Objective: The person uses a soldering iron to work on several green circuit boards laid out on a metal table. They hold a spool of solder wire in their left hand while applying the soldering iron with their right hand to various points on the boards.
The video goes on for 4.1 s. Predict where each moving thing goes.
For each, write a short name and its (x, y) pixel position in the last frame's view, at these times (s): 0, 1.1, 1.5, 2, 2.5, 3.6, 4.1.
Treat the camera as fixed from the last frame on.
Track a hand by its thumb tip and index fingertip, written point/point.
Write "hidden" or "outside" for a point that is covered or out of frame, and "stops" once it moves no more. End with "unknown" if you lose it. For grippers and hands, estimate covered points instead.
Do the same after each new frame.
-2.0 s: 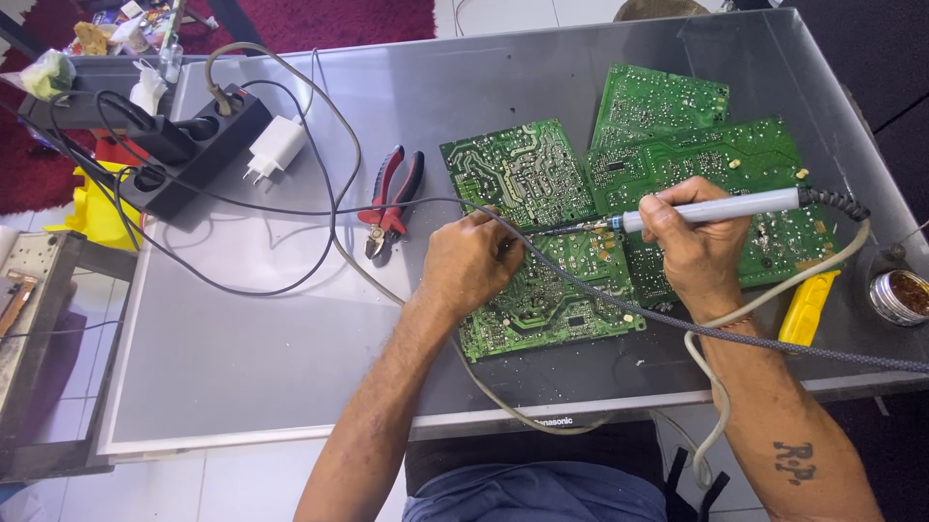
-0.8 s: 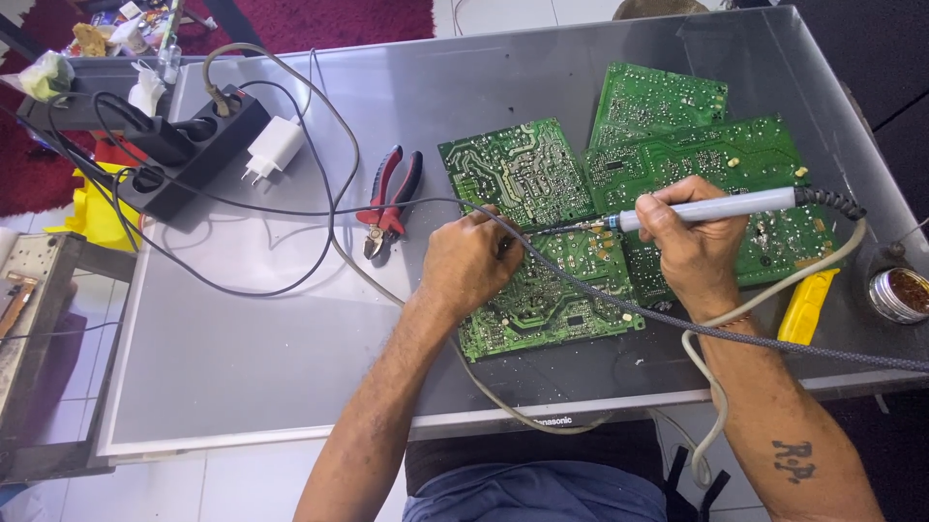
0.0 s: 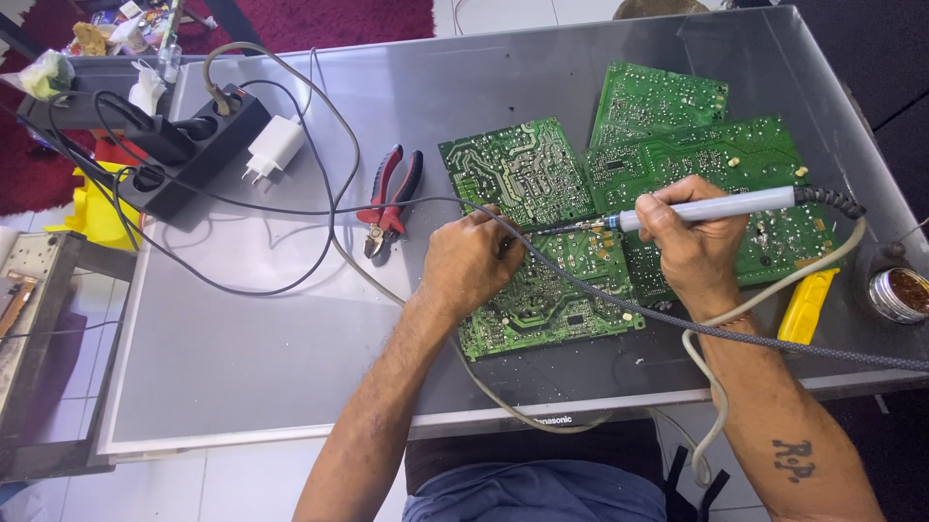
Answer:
left hand: (517, 244)/(514, 240) (515, 246)/(514, 241) (515, 247)/(514, 242) (507, 246)/(502, 240) (489, 232)/(483, 231) (472, 220)/(464, 224) (461, 222)/(456, 224)

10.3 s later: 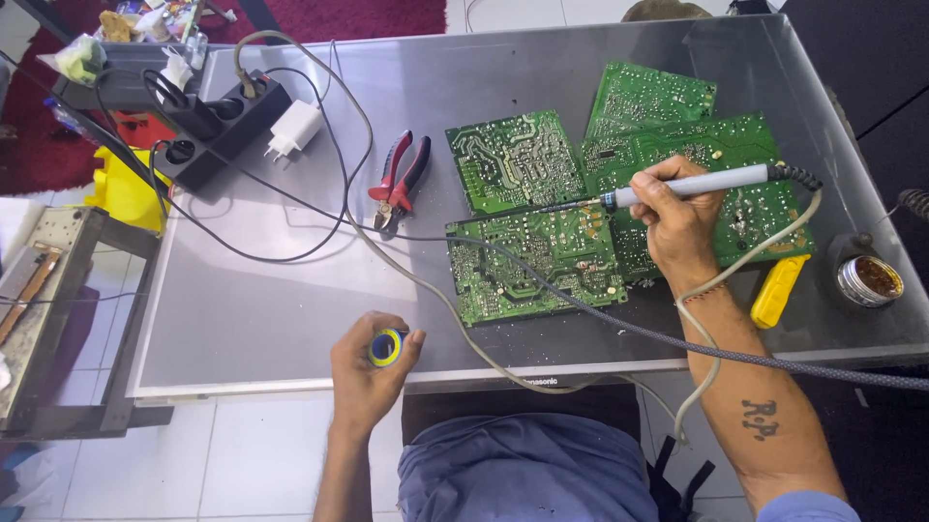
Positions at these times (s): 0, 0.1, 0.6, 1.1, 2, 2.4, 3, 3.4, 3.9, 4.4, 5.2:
grey soldering iron: (685, 186) (684, 186) (689, 224) (667, 335) (646, 341) (640, 339) (638, 339) (636, 340) (637, 341) (638, 340) (652, 333)
blue and yellow solder wire spool: (385, 347) (383, 341) (411, 340) (418, 343) (427, 340) (430, 336) (435, 333) (435, 335) (436, 336) (434, 336) (421, 335)
left hand: (419, 330)/(407, 334) (421, 323)/(408, 325) (450, 321)/(445, 322) (455, 326)/(452, 329) (461, 321)/(457, 322) (464, 319)/(459, 320) (467, 314)/(462, 316) (468, 315)/(463, 317) (469, 317)/(464, 317) (467, 316)/(462, 318) (458, 313)/(454, 317)
right hand: (639, 175)/(642, 182) (636, 174)/(641, 180) (649, 210)/(648, 213) (632, 315)/(636, 320) (602, 321)/(611, 325) (601, 321)/(611, 323) (599, 318)/(608, 323) (597, 318)/(606, 323) (597, 320)/(606, 325) (598, 318)/(608, 323) (611, 314)/(618, 315)

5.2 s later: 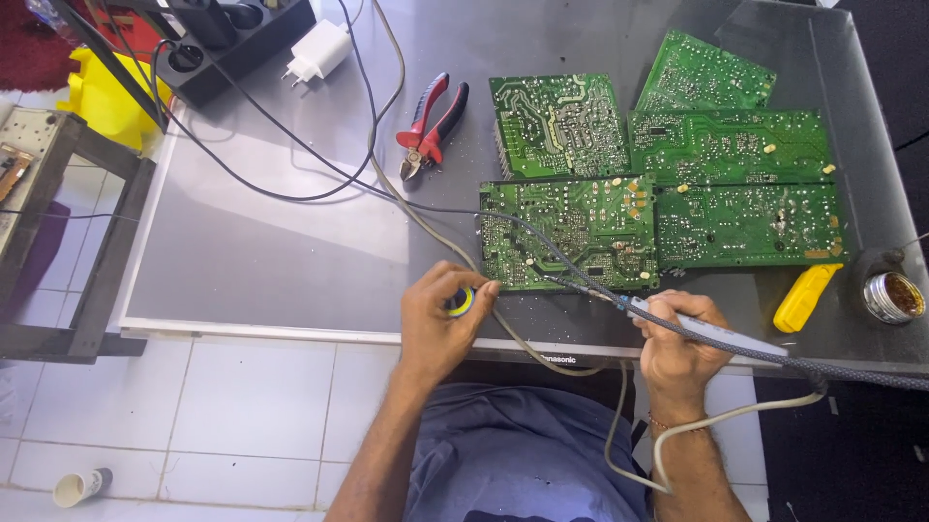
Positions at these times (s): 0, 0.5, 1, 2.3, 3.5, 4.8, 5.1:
grey soldering iron: (691, 326) (668, 279) (665, 282) stops
blue and yellow solder wire spool: (459, 300) (460, 252) (464, 253) stops
left hand: (494, 282)/(489, 286) (494, 234)/(486, 238) stops
right hand: (649, 302)/(656, 304) (630, 247)/(634, 252) (629, 250)/(632, 256) (624, 251)/(630, 256) stops

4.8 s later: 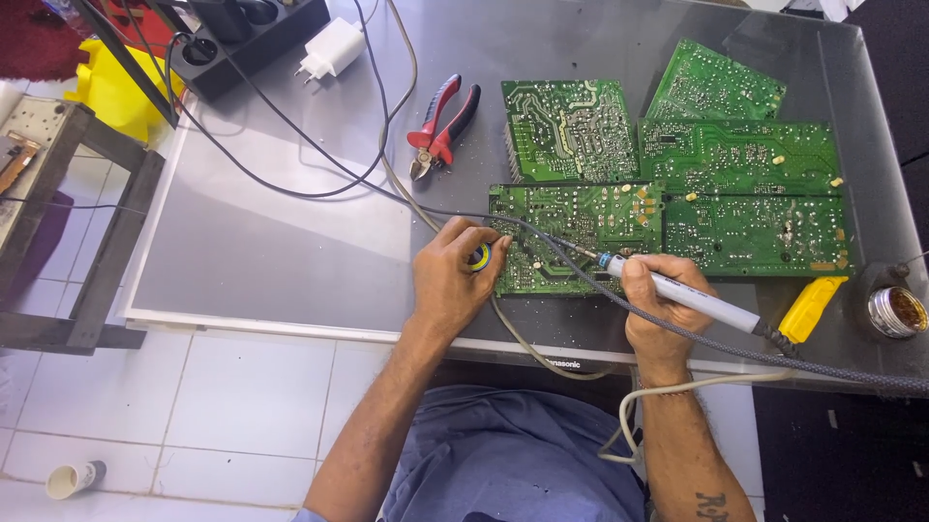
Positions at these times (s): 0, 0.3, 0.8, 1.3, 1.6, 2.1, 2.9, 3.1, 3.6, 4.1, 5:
grey soldering iron: (672, 289) (669, 288) (667, 287) (667, 287) (666, 286) (666, 287) (665, 286) (674, 287) (691, 275) (692, 251) (684, 243)
right hand: (634, 256)/(638, 261) (631, 256)/(636, 260) (629, 256)/(634, 260) (629, 256)/(634, 261) (628, 257)/(633, 261) (629, 257)/(634, 260) (627, 257)/(632, 261) (632, 258)/(637, 261) (652, 246)/(654, 249) (651, 228)/(653, 231) (641, 215)/(645, 220)

